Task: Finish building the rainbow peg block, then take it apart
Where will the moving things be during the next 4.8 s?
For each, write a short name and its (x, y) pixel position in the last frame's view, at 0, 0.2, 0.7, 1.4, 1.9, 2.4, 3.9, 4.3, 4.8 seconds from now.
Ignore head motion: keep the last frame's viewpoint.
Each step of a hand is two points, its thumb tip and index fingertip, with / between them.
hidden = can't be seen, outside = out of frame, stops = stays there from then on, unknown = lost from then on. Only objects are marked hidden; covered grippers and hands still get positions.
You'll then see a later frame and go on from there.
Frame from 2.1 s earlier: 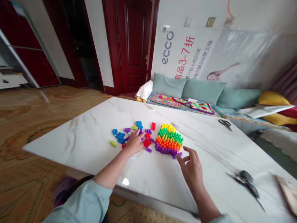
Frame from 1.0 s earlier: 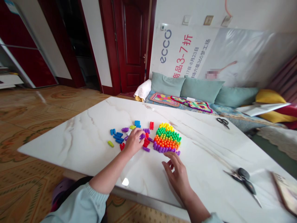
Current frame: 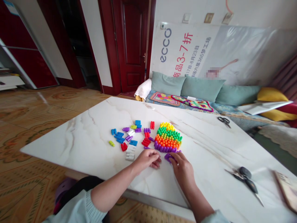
purple multi-peg piece: (138, 131) (138, 131) (138, 131) (138, 131) (138, 131) hidden (155, 147) (160, 155) (158, 160)
left hand: (162, 155)/(160, 157) (163, 157)/(161, 158) (163, 163)/(166, 159) (150, 145)/(154, 144) (141, 137)/(143, 132) (140, 138)/(144, 138) (154, 147)/(153, 145) (160, 152)/(160, 151) (155, 155)/(157, 152)
right hand: (171, 157)/(168, 154) (172, 156)/(170, 152) (168, 162)/(168, 165) (167, 163)/(166, 163) (167, 164)/(166, 164) (168, 163)/(166, 162) (177, 157)/(181, 162) (165, 161)/(162, 153) (165, 160)/(162, 160)

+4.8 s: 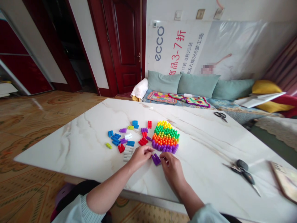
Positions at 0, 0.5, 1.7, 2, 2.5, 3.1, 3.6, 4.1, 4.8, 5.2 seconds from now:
purple multi-peg piece: (156, 159) (154, 164) (153, 149) (152, 148) (154, 147) stops
purple two-peg piece: (123, 141) (123, 141) (123, 141) (123, 141) (123, 141) (126, 139) (127, 138) (127, 137) (130, 135) (139, 134)
white peg piece: (128, 136) (128, 136) (128, 136) (128, 136) (128, 136) (128, 136) (129, 133) (134, 132) (143, 129) (149, 129)
left hand: (153, 154)/(155, 151) (153, 157)/(155, 150) (150, 151)/(157, 148) (149, 150)/(154, 146) (150, 151)/(154, 143) (126, 139)/(125, 135) (126, 139)/(127, 133) (130, 130)/(130, 131) (132, 132)/(131, 131) (140, 134)/(141, 136)
right hand: (163, 158)/(160, 159) (158, 165)/(155, 157) (160, 164)/(157, 158) (159, 163)/(155, 157) (157, 165)/(152, 153) (157, 165)/(153, 157) stops

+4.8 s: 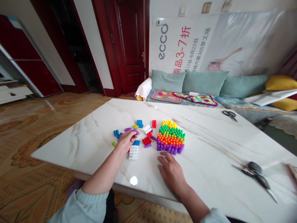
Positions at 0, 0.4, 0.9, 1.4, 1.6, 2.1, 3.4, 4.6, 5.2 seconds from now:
purple two-peg piece: (135, 134) (144, 134) (164, 151) (162, 153) (162, 150) stops
white peg piece: (148, 129) (155, 129) stops
purple peg cluster: (149, 129) (149, 129) (149, 129) (149, 129) (149, 129) (149, 129) (144, 132) hidden (155, 168)
small red peg piece: (149, 134) (149, 134) (149, 134) (149, 134) (149, 134) (149, 134) (145, 136) (141, 137) (141, 137)
left hand: (137, 131)/(136, 131) (145, 133)/(145, 135) (165, 154)/(169, 150) (162, 161)/(165, 160) (162, 161)/(165, 157) (148, 140)/(151, 141) (144, 135)/(146, 130) unknown
right hand: (162, 165)/(158, 160) (161, 165)/(157, 158) (165, 156)/(165, 152) (168, 157)/(165, 154) (169, 158)/(168, 157) (167, 163)/(163, 159) (166, 164)/(163, 161) (158, 167)/(158, 154) (153, 175)/(154, 164)

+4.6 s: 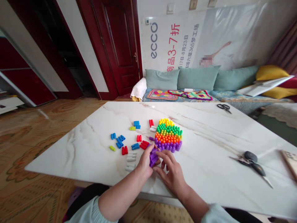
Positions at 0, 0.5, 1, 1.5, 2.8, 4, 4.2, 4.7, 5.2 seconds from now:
purple peg cluster: hidden (152, 168) (153, 168) (157, 162) (142, 147) (151, 151) (156, 154) (161, 155) (162, 155)
right hand: (157, 167)/(156, 154) (152, 176)/(152, 164) (154, 175)/(153, 164) (158, 166)/(158, 154) (180, 146)/(177, 150) (170, 159)/(168, 156) (164, 158)/(165, 155) (163, 158)/(164, 153) (165, 157)/(165, 151)

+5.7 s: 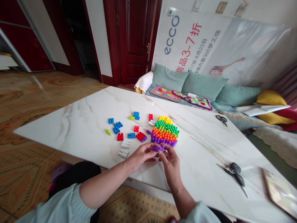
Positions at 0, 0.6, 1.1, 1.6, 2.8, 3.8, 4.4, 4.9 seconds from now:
purple peg cluster: (158, 149) (158, 149) (174, 151) (173, 147) (173, 147) hidden hidden hidden
single purple peg: (144, 139) (144, 139) hidden hidden hidden (156, 149) (153, 147) (156, 149)
single purple peg: (148, 132) (148, 132) (148, 132) (148, 132) (147, 136) (161, 152) (164, 151) (165, 150)
left hand: (158, 153)/(159, 147) (158, 153)/(159, 147) (151, 143)/(151, 142) (145, 138)/(147, 137) (146, 137)/(149, 137) (158, 151)/(157, 149) (155, 149)/(156, 145) (158, 149)/(157, 148)
right hand: (160, 150)/(161, 145) (160, 151)/(161, 146) (175, 151)/(178, 150) (176, 149)/(180, 146) (162, 156)/(160, 152) (158, 152)/(156, 148) (161, 149)/(159, 150) (167, 148)/(162, 155)

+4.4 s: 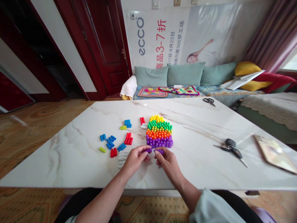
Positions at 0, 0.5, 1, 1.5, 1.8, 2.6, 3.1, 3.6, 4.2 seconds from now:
single purple peg: (148, 151) (151, 152) (151, 155) (148, 153) (147, 152) (148, 158) (141, 146) (141, 150) (144, 145)
single purple peg: (159, 152) (159, 150) (156, 155) (154, 154) (154, 154) (153, 162) (166, 144) (171, 151) (166, 147)
left hand: (151, 152)/(151, 148) (152, 152)/(153, 150) (151, 155)/(152, 154) (152, 155)/(153, 151) (152, 156)/(153, 150) (149, 149)/(143, 162) (143, 147)/(143, 145) (141, 152)/(144, 150) (146, 155)/(145, 153)
right hand: (156, 151)/(155, 152) (160, 147)/(159, 156) (157, 151)/(159, 163) (158, 150)/(158, 166) (158, 148)/(157, 165) (152, 155)/(157, 171) (167, 142)/(165, 141) (171, 153)/(170, 152) (168, 155)/(168, 156)

